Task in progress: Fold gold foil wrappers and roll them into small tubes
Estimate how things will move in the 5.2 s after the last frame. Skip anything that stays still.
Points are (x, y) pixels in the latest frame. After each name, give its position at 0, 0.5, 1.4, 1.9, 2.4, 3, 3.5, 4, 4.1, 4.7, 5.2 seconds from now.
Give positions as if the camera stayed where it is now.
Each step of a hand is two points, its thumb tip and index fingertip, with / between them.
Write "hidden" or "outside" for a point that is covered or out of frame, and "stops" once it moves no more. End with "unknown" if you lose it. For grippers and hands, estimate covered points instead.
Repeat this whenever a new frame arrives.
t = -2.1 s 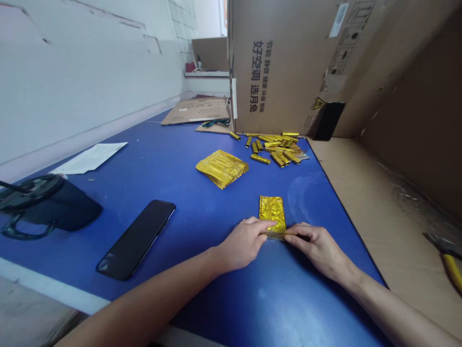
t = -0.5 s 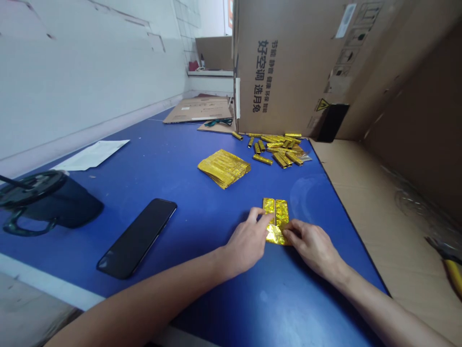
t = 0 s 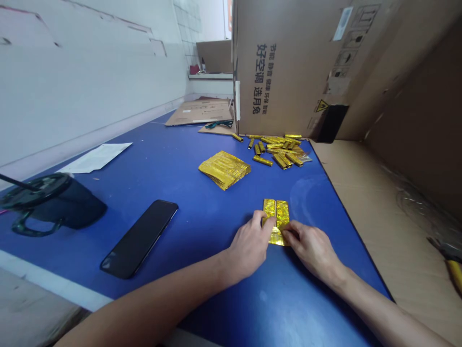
folded gold foil sheet: (276, 223) (277, 223) (280, 222) (286, 225) (287, 225) (291, 231) (292, 239) (290, 251) (290, 250) (292, 254) (290, 248)
left hand: (260, 237)/(275, 220) (262, 235)/(276, 222) (263, 225)/(261, 220) (265, 216)/(261, 213) (265, 230)/(267, 224) (268, 235)/(272, 223) (259, 237)/(279, 222) (261, 234)/(279, 219) (263, 231)/(272, 218) (274, 243)/(264, 236) (269, 229)/(274, 217)
right hand: (287, 232)/(283, 234) (288, 234)/(283, 234) (288, 245)/(270, 238) (264, 290)/(265, 239) (262, 292)/(264, 241) (260, 290)/(258, 252) (271, 275)/(262, 272) (291, 227)/(287, 231) (292, 228)/(288, 231) (294, 229)/(290, 233) (293, 221)/(290, 225)

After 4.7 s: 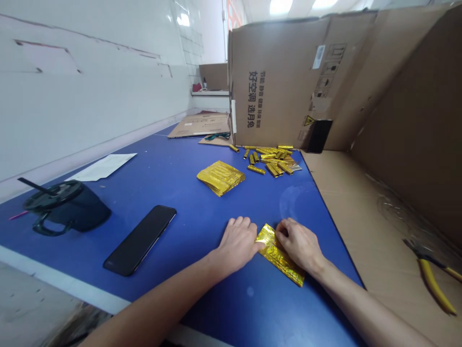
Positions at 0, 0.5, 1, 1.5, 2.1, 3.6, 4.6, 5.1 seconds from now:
folded gold foil sheet: (280, 254) (277, 248) (274, 250) (271, 245) (273, 246) (279, 242) (278, 243) (275, 243)
left hand: (263, 245)/(254, 238) (258, 231)/(263, 220) (261, 231)/(260, 216) (261, 221)/(260, 235) (264, 227)/(262, 235) (270, 233)/(269, 221) (264, 232)/(267, 226) (274, 250)/(270, 224)
right hand: (282, 232)/(279, 236) (280, 224)/(279, 228) (274, 230)/(281, 245) (276, 227)/(278, 238) (277, 224)/(278, 237) (284, 225)/(285, 231) (288, 233)/(269, 223) (273, 242)/(271, 221)

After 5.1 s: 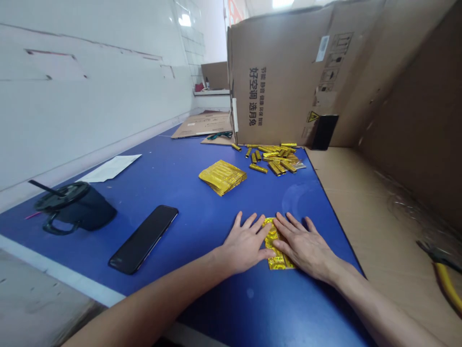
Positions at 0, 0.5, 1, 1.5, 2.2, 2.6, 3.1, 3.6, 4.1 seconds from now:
folded gold foil sheet: (277, 244) (270, 240) (273, 241) (272, 241) (269, 239) (273, 240) stops
left hand: (275, 251)/(272, 224) (268, 236)/(269, 220) (277, 239)/(273, 217) (268, 250)/(269, 220) (272, 248)/(269, 218) (265, 251)/(265, 219) (284, 235)/(277, 205) (269, 255)/(270, 221) (270, 264)/(270, 221)
right hand: (274, 243)/(273, 221) (271, 248)/(277, 222) (272, 247)/(278, 222) (282, 248)/(280, 222) (267, 245)/(270, 219) (276, 248)/(276, 222) (276, 248)/(275, 222) (277, 249)/(276, 221) (279, 264)/(276, 221)

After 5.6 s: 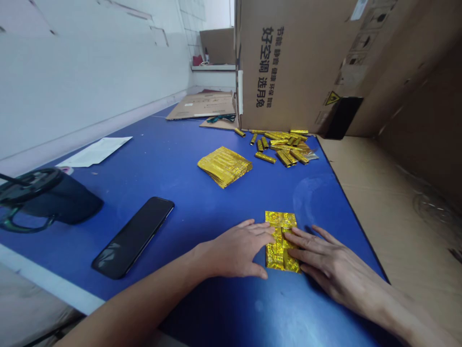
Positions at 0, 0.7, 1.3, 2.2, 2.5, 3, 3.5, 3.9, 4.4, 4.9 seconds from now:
folded gold foil sheet: (282, 241) (281, 241) (282, 237) (281, 232) (281, 231) (281, 231) (280, 231) (280, 231) (280, 231) (281, 238)
left hand: (271, 282)/(277, 243) (270, 278)/(277, 243) (268, 250)/(272, 249) (273, 246)/(271, 244) (270, 239)/(272, 234) (270, 236)/(273, 231) (268, 235)/(277, 228) (270, 238)/(278, 234) (270, 243)/(279, 235) (283, 297)/(284, 250)
right hand: (305, 264)/(282, 254) (300, 264)/(286, 260) (299, 277)/(287, 252) (298, 245)/(290, 247) (297, 242)/(292, 246) (294, 239)/(291, 240) (293, 238)/(291, 240) (293, 238)/(291, 238) (293, 239)/(289, 240) (299, 236)/(292, 232)

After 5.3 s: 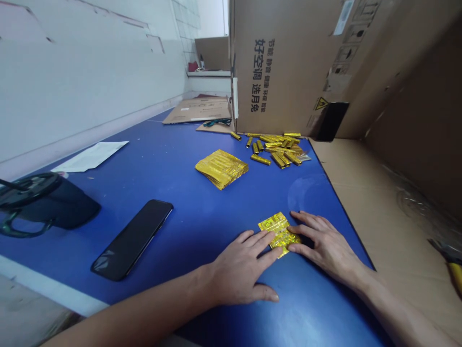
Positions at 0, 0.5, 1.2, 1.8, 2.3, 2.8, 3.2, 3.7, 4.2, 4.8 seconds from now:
left hand: (282, 305)/(285, 250) (283, 308)/(289, 255) (285, 309)/(289, 257) (284, 307)/(288, 253) (284, 308)/(287, 253) (288, 313)/(288, 251) (291, 314)/(287, 251) (306, 312)/(288, 248) (299, 313)/(291, 250) (298, 316)/(291, 250)
right hand: (291, 248)/(289, 231) (291, 245)/(288, 230) (297, 233)/(298, 237) (295, 230)/(297, 234) (295, 230)/(297, 234) (300, 223)/(304, 211) (280, 273)/(273, 228) (289, 241)/(274, 223) (295, 233)/(285, 214) (273, 217)/(275, 194)

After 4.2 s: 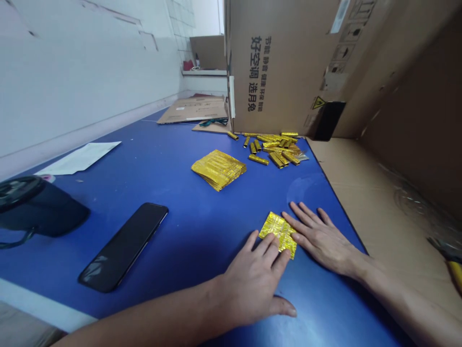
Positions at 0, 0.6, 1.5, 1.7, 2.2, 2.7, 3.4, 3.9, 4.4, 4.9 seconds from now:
left hand: (303, 320)/(292, 253) (302, 323)/(292, 253) (307, 337)/(303, 256) (310, 334)/(303, 256) (309, 331)/(303, 256) unknown
right hand: (295, 235)/(285, 215) (273, 219)/(274, 195) unknown

